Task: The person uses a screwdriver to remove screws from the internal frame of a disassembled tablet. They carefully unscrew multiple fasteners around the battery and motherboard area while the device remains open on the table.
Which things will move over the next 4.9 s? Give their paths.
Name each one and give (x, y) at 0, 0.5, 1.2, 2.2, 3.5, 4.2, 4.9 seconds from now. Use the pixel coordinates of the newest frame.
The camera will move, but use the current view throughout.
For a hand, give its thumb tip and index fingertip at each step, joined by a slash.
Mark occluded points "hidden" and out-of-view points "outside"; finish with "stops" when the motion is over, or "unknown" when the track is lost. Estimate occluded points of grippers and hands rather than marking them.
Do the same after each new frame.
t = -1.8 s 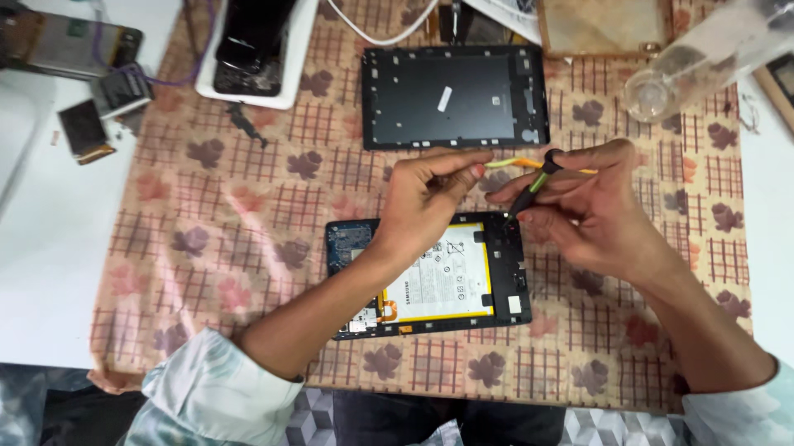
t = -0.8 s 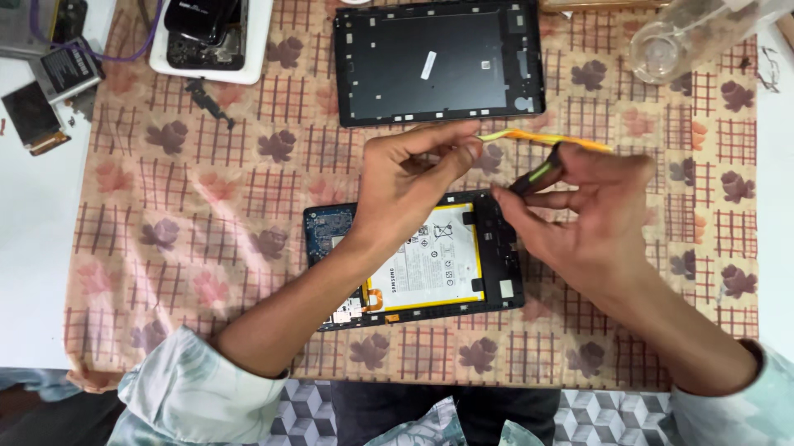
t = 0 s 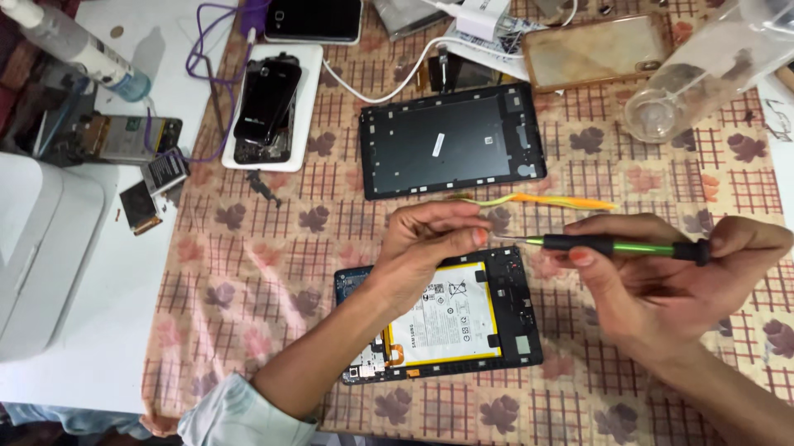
black and green precision screwdriver: (608, 247) (604, 247) (624, 244) (565, 248) (536, 269) (521, 267) (516, 261)
left hand: (474, 238)/(477, 210) (478, 243)/(481, 221) (477, 248)/(483, 216) (489, 288)/(510, 239) (488, 291)/(506, 232) (488, 291)/(502, 219) (486, 286)/(494, 208)
right hand: (583, 247)/(678, 248) (579, 252)/(674, 244) (604, 243)/(693, 236) (553, 252)/(616, 218) (521, 290)/(552, 243) (517, 287)/(515, 261) (514, 278)/(543, 229)

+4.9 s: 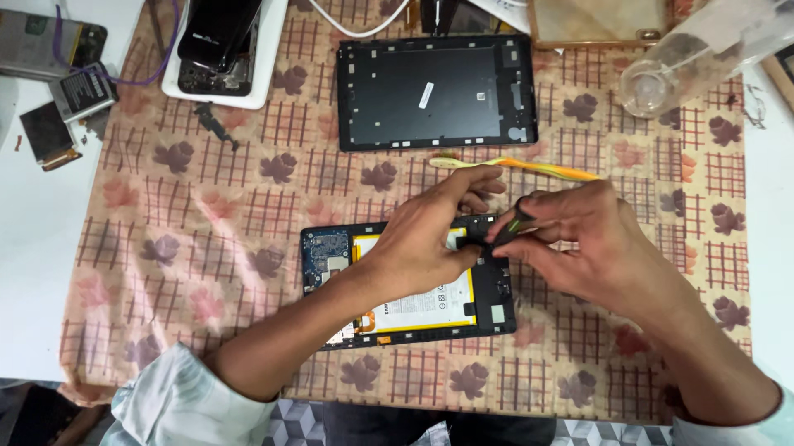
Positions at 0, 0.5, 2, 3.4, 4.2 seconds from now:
black and green precision screwdriver: (511, 227) (517, 225) (519, 215) (529, 224) (538, 217)
left hand: (472, 251)/(490, 168) (480, 289)/(487, 164) (503, 310)/(480, 165) (494, 263)/(480, 169) (504, 315)/(484, 170)
right hand: (507, 245)/(545, 194) (515, 244)/(544, 200) (510, 235)/(520, 224) (519, 250)/(568, 208) (521, 234)/(587, 193)

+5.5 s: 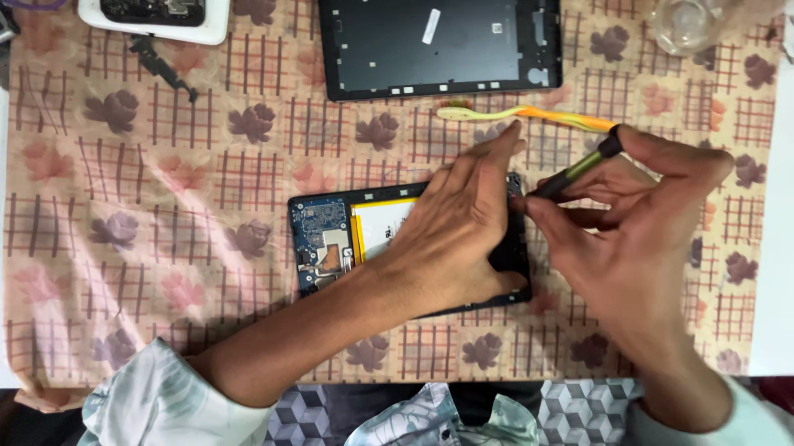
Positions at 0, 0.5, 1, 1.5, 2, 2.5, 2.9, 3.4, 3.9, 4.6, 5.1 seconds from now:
black and green precision screwdriver: (572, 172) (728, 182) (638, 78) (553, 122) (496, 122) (489, 117) (551, 105) (574, 126) (599, 125) (639, 157) (611, 130)
left hand: (517, 290)/(510, 128) (501, 245)/(508, 120) (509, 229)/(496, 112) (502, 219)/(510, 191) (502, 222)/(506, 206) (496, 219)/(499, 205) (491, 167)/(482, 153) (486, 143)/(477, 99) (487, 144)/(486, 138) (541, 249)/(571, 228) (522, 221)/(531, 203)
right hand: (552, 196)/(638, 160) (688, 174)/outside (605, 77)/(617, 82) (553, 134)/(565, 114) (507, 139)/(498, 117) (499, 137)/(495, 112) (570, 114)/(569, 91) (608, 129)/(589, 118) (656, 105)/(636, 124) (662, 82)/(639, 114) (605, 142)/(637, 83)

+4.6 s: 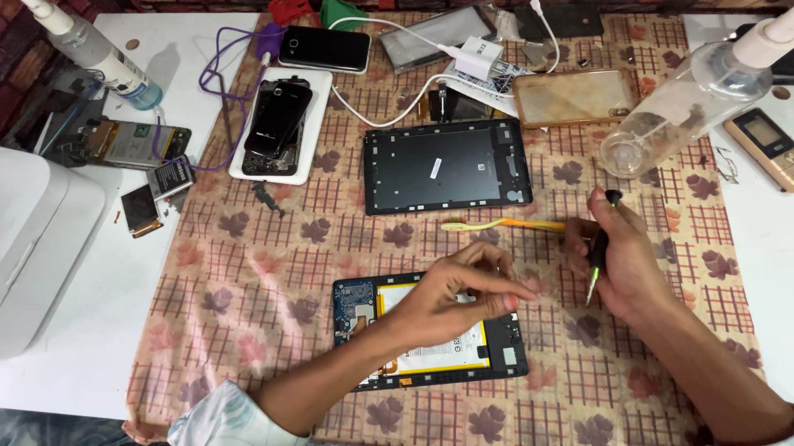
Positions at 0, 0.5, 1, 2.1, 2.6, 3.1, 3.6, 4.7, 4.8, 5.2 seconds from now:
black and green precision screwdriver: (600, 247) (569, 227) (581, 227) (571, 258) (582, 271) (562, 271) (553, 271) (532, 257) (531, 256) (564, 271)
left hand: (515, 311)/(533, 293) (501, 292)/(508, 279) (503, 289)/(501, 264) (500, 291)/(482, 226) (490, 289)/(482, 228) (488, 292)/(482, 221) (488, 292)/(485, 224) (488, 318)/(488, 229) (489, 342)/(486, 232) (485, 330)/(483, 234)
right hand: (598, 193)/(592, 215) (564, 235)/(580, 195) (577, 240)/(602, 184) (539, 286)/(603, 234) (543, 283)/(618, 249) (524, 281)/(598, 251) (519, 287)/(587, 259) (516, 283)/(555, 234) (516, 282)/(556, 233) (549, 287)/(599, 233)

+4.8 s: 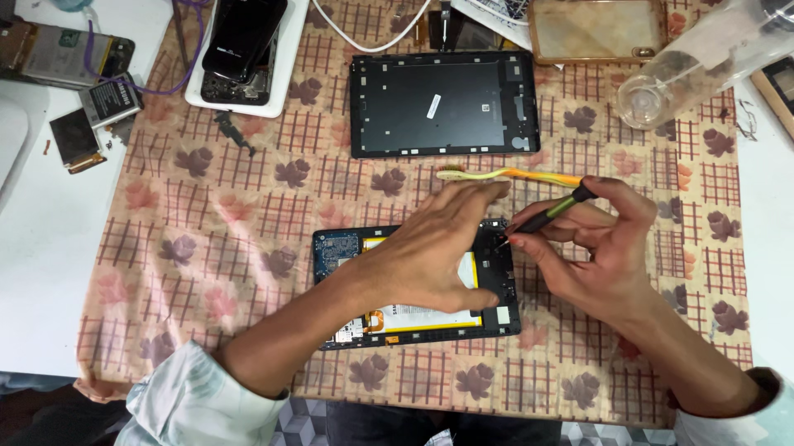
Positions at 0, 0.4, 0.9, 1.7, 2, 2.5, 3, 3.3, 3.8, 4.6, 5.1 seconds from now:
black and green precision screwdriver: (547, 214) (584, 234) (599, 298) (585, 298) (589, 299) (599, 316) (600, 319) (598, 321) (600, 327) (619, 323) (613, 320)
left hand: (488, 304)/(495, 182) (483, 290)/(490, 183) (501, 310)/(494, 187) (510, 319)/(517, 215) (510, 317)/(541, 260) (502, 322)/(506, 310) (500, 312)/(498, 314) (503, 312)/(502, 308) (495, 305)/(482, 313) (510, 313)/(512, 305) (499, 308)/(506, 307)
right hand: (524, 241)/(585, 190) (562, 249)/(635, 193) (582, 304)/(651, 270) (569, 305)/(633, 268) (569, 304)/(640, 271) (568, 321)/(655, 306) (570, 321)/(653, 309) (565, 323)/(652, 312) (566, 321)/(657, 318) (581, 320)/(691, 313) (580, 320)/(689, 312)

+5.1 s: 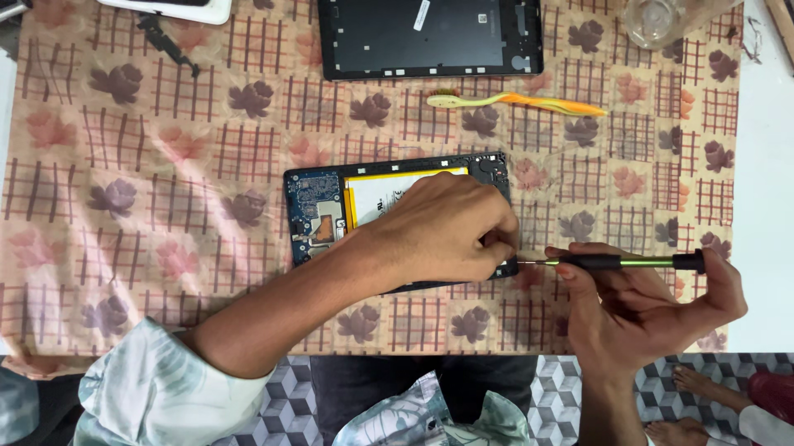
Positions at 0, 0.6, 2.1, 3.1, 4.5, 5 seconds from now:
black and green precision screwdriver: (612, 261) (591, 279) (655, 254) (651, 246) (591, 247) (591, 248)
left hand: (495, 254)/(499, 251) (486, 241)/(497, 225) (495, 254)/(493, 245) (493, 252)/(501, 246) stops
right hand: (574, 262)/(696, 255) (559, 282)/(665, 274) (628, 240)/(719, 265) (659, 252)/(738, 273) (601, 235)/(657, 231) (601, 240)/(660, 237)

